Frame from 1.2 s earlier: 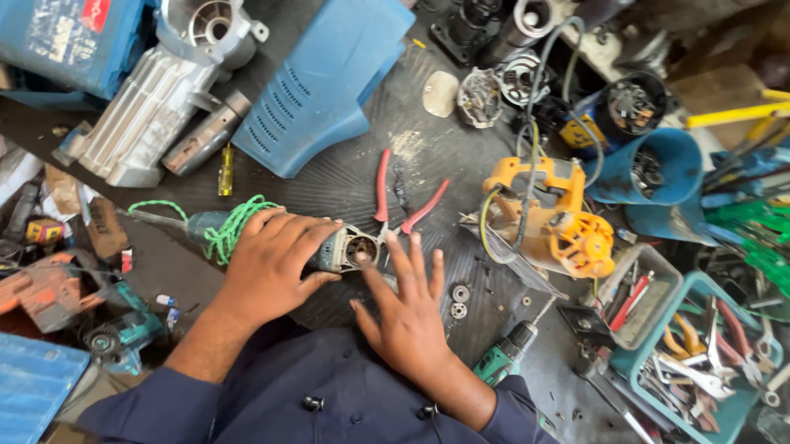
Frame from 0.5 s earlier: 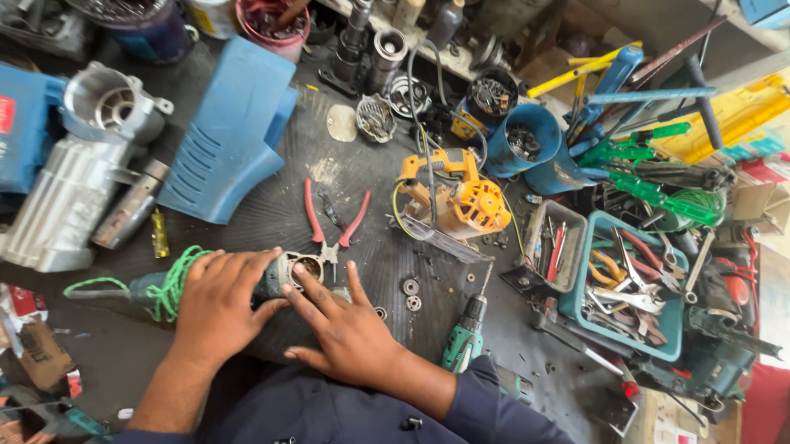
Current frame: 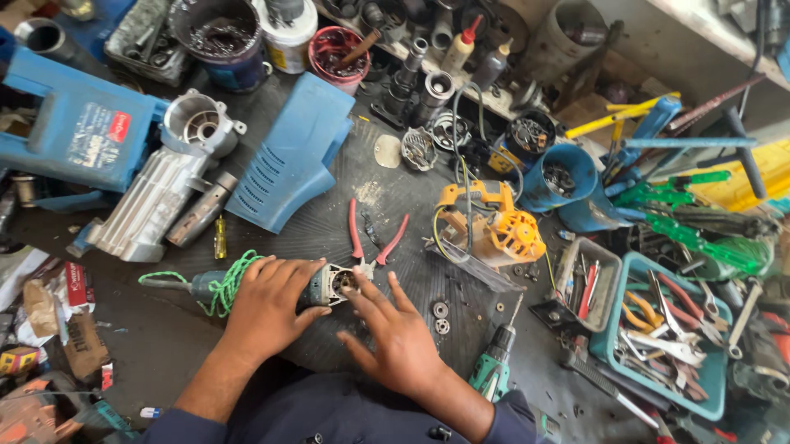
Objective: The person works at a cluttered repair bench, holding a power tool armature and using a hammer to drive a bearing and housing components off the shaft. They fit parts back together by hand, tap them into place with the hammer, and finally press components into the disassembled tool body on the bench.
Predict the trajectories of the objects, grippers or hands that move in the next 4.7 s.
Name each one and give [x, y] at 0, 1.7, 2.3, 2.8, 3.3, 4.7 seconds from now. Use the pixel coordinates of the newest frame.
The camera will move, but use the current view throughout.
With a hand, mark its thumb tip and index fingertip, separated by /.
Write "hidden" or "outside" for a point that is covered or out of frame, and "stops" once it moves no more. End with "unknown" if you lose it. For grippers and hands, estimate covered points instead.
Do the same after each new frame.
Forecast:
left hand: [328, 311]/[324, 258] [392, 92]/[378, 61] [342, 304]/[351, 286] [366, 352]/[330, 286] [322, 316]/[321, 289] [361, 353]/[327, 287]
right hand: [344, 340]/[349, 292] [394, 335]/[402, 301] [366, 316]/[373, 272] [357, 308]/[356, 267] stops

